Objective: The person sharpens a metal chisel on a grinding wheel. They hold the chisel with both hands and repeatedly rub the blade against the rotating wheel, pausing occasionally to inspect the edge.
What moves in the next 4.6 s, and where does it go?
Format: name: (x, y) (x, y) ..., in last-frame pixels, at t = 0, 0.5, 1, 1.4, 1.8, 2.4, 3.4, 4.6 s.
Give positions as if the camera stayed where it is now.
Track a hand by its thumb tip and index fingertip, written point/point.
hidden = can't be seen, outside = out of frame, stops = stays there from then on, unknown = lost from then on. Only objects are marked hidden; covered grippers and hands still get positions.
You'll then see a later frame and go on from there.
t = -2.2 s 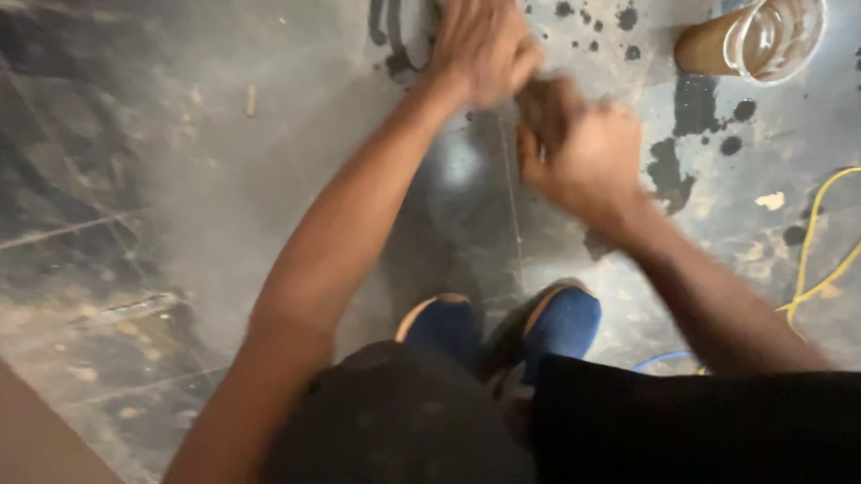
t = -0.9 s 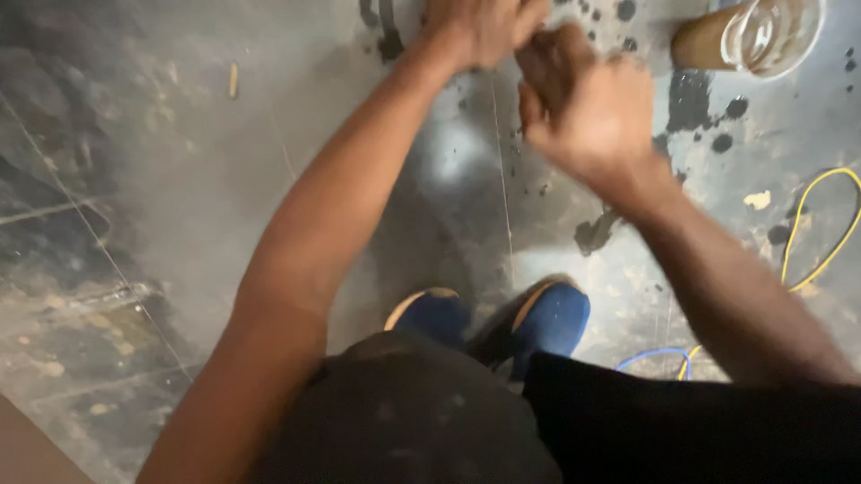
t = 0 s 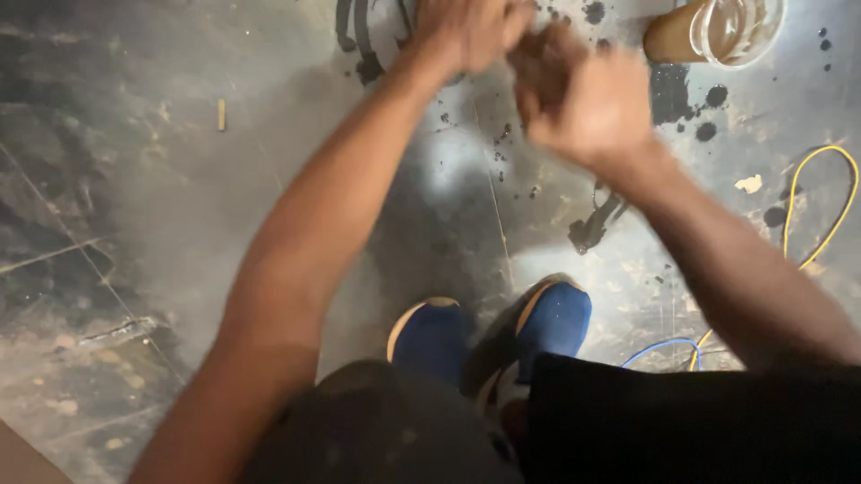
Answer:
wide metal chisel with wooden handle: (519, 56) (513, 20) (517, 106) (521, 117) (527, 88) (525, 112) (513, 43) (514, 88)
left hand: (520, 51)/(503, 61) (520, 18)/(507, 32) (515, 73)/(498, 70) (519, 66)/(510, 53) unknown
right hand: (531, 103)/(534, 77) (529, 91)/(534, 71) (518, 130)/(527, 105) (524, 130)/(535, 106) (533, 112)/(536, 92) (525, 124)/(529, 90) (531, 104)/(549, 56) (520, 125)/(538, 85)

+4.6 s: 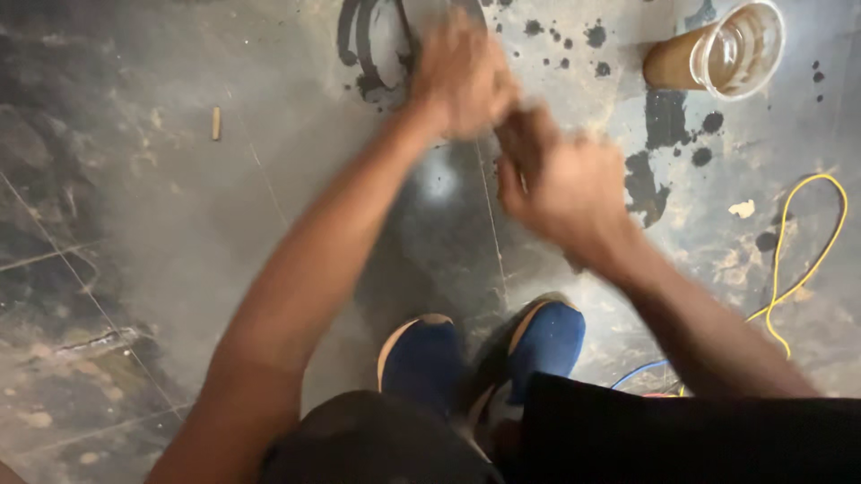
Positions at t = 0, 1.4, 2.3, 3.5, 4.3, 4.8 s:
wide metal chisel with wooden handle: (507, 125) (499, 82) (503, 109) (501, 88) (520, 131) (484, 87)
left hand: (510, 89)/(496, 93) (505, 71)/(489, 78) (511, 100)/(488, 104) (513, 74)/(496, 79) (511, 98)/(492, 98) (500, 71)/(482, 87)
right hand: (513, 162)/(529, 125) (506, 137)/(506, 107) (509, 152)/(524, 115) (512, 145)/(515, 121) (513, 164)/(527, 129) (492, 136)/(505, 95)

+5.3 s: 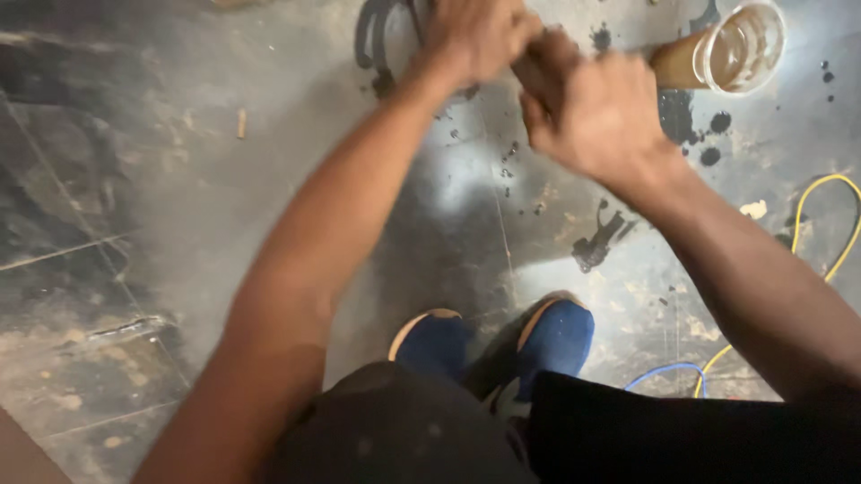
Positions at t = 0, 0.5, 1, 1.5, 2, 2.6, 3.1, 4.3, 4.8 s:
wide metal chisel with wooden handle: (527, 65) (548, 153) (553, 125) (528, 97) (507, 47) (527, 163) (525, 158) (518, 158) (515, 99)
left hand: (521, 51)/(502, 63) (542, 97)/(519, 106) (549, 67)/(526, 66) (546, 64)/(521, 64) (524, 50)/(504, 64) (529, 97)/(508, 102) (528, 118)/(508, 117) (532, 93)/(510, 92) (520, 70)/(500, 74)
right hand: (528, 119)/(542, 74) (549, 182)/(546, 148) (550, 140)/(551, 121) (520, 127)/(518, 103) (511, 100)/(510, 95) (518, 155)/(519, 141) (514, 153)/(514, 146) (505, 144)/(511, 139) (497, 122)/(499, 115)

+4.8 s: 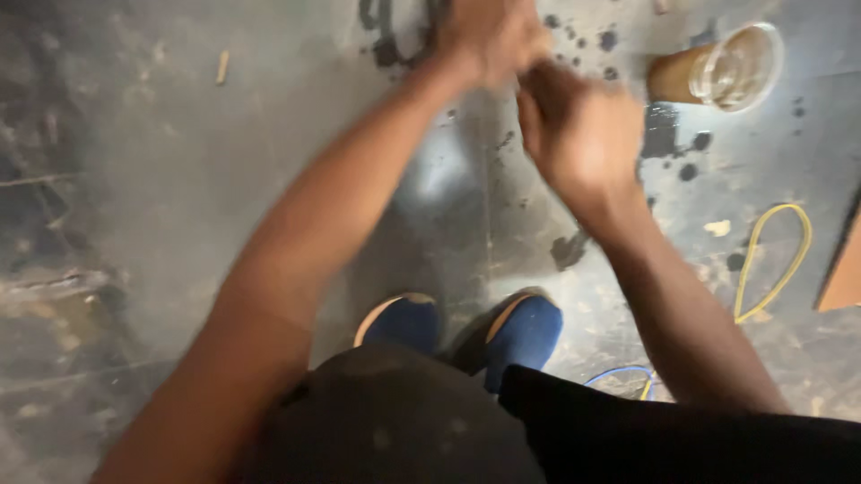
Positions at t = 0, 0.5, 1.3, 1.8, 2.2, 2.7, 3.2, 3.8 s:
wide metal chisel with wooden handle: (534, 73) (530, 13) (537, 42) (529, 43) (520, 29) (531, 23) (512, 90) (525, 118)
left hand: (539, 44)/(516, 45) (541, 50)/(516, 56) (550, 37)/(528, 34) (548, 33)/(520, 38) (539, 25)/(511, 22) (540, 6)/outside (510, 51)/(492, 55) (530, 61)/(506, 63)
right hand: (521, 90)/(523, 84) (526, 68)/(532, 67) (529, 85)/(536, 81) (530, 90)/(535, 79) (525, 73)/(532, 73) (528, 63)/(533, 63) (518, 107)/(525, 94) (523, 111)/(533, 101)

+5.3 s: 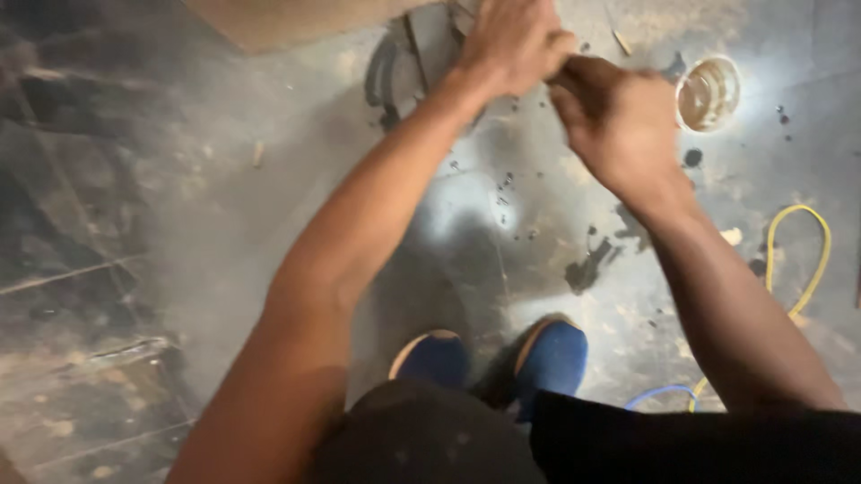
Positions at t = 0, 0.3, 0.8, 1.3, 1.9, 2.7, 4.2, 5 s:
wide metal chisel with wooden handle: (561, 71) (556, 176) (485, 238) (485, 258) (492, 262) (491, 262) (483, 261) (480, 262)
left hand: (560, 47)/(527, 57) (579, 224)/(572, 200) (496, 242)/(497, 258) (492, 264)/(490, 267) (498, 267)/(495, 274) (497, 267)/(497, 265) (491, 264)/(481, 273) (493, 264)/(474, 278)
right hand: (558, 101)/(568, 83) (613, 229)/(584, 234) (539, 257)/(527, 243) (530, 233)/(517, 222) (543, 238)/(536, 203) (547, 238)/(542, 201) (555, 232)/(550, 211) (558, 228)/(553, 215)

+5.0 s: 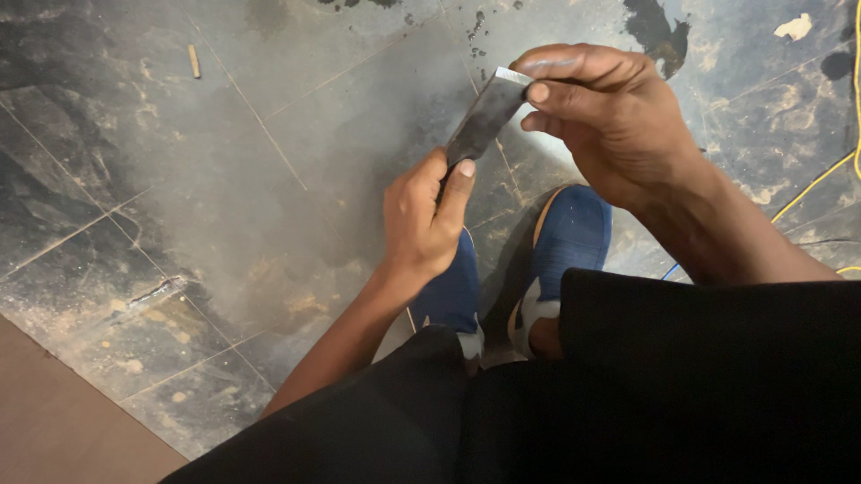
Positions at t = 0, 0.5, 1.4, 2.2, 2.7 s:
right hand: (542, 91)/(529, 74) (537, 96)/(535, 92) (536, 96)/(532, 86) (538, 101)/(536, 94) (517, 106)/(511, 64)

